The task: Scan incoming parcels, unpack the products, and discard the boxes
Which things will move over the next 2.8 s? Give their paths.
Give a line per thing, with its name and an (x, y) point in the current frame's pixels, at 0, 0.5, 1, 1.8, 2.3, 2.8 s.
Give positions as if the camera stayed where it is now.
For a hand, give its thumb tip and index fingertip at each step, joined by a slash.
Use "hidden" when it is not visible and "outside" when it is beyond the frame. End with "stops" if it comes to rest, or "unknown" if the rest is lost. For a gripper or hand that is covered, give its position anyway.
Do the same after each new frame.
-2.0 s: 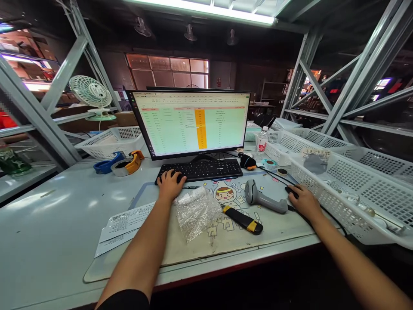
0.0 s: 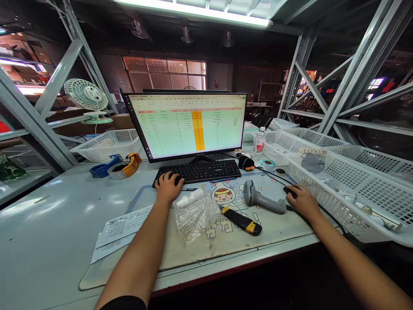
left hand: (182, 179)/(179, 176) (182, 178)/(178, 175) (232, 181)/(226, 182) unknown

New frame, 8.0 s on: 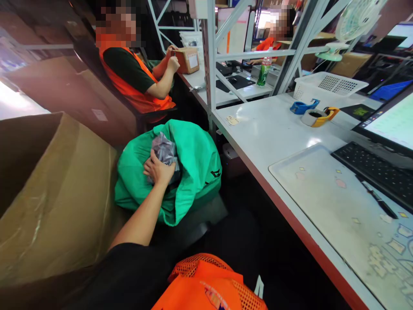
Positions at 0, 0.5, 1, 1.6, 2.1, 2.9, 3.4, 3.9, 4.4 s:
gray plastic mailer bag: (164, 155) (300, 148) (408, 209) (344, 178) (347, 175) (336, 201) (332, 209) (363, 238) (362, 233)
left hand: (175, 163)/(151, 153) (286, 161)/(260, 127) (378, 218)/(348, 166) (327, 201)/(315, 162) (326, 199)/(318, 166) (304, 197)/(307, 162) (304, 202)/(302, 174) (367, 232)/(363, 225) (361, 241)/(337, 233)

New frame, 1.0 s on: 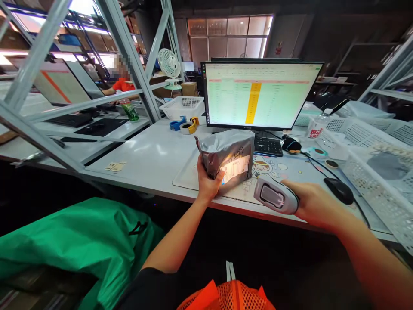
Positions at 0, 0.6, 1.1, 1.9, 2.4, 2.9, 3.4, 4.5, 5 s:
gray barcode scanner: (279, 196) (294, 174) (295, 177) (296, 185) stops
black and yellow utility knife: (272, 188) (272, 188) (272, 188) (250, 164) (233, 177) (269, 182) (280, 190) stops
gray plastic mailer bag: (227, 158) (209, 160) (209, 157) (210, 176) (213, 182) (227, 185) (224, 183) (290, 245) hidden
left hand: (222, 171)/(201, 154) (210, 179)/(193, 161) (210, 178)/(196, 162) (197, 188)/(183, 166) (199, 190)/(188, 175) (224, 182)/(225, 178) (215, 191)/(212, 195) outside/(260, 245) outside/(248, 225)
right hand: (283, 205)/(276, 192) (286, 158)/(291, 157) (257, 154)/(261, 150) (252, 163)/(244, 157) (238, 174)/(232, 179) (269, 181)/(263, 173) (209, 170)/(207, 157) (357, 268)/(337, 274) unknown

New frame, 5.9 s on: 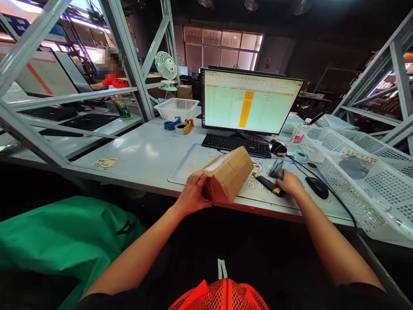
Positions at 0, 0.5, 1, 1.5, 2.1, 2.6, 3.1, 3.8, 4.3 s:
black and yellow utility knife: (268, 184) (259, 176) (250, 165) (259, 189) (268, 171) (278, 189) (242, 144) (269, 169) hidden
brown cardboard box: (227, 175) (216, 158) (221, 163) (220, 163) (223, 172) (223, 172) (226, 174) (230, 177) (230, 179)
left hand: (210, 199)/(207, 174) (215, 183)/(189, 156) (219, 179)/(222, 150) (215, 178)/(208, 148) (214, 186)/(210, 169) (214, 186)/(209, 171) unknown
right hand: (278, 178)/(281, 170) (260, 180)/(257, 174) (246, 168)/(238, 157) (253, 191)/(248, 177) (248, 153)/(252, 161) (256, 166)/(260, 174) (205, 156)/(209, 157) (266, 170)/(268, 171) (253, 170)/(250, 168)

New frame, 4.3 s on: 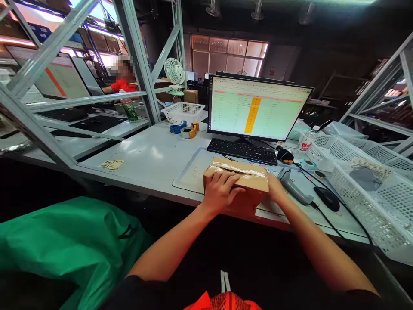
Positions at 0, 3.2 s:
left hand: (242, 186)/(239, 176) (224, 179)/(213, 168)
right hand: (260, 177)/(258, 175) (301, 195)/(306, 188)

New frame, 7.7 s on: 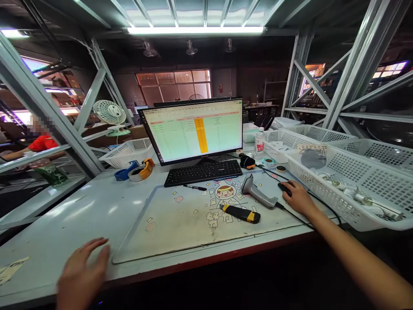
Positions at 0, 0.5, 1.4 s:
left hand: (115, 236)/(117, 231) (136, 230)/(128, 231) (136, 230)/(129, 231)

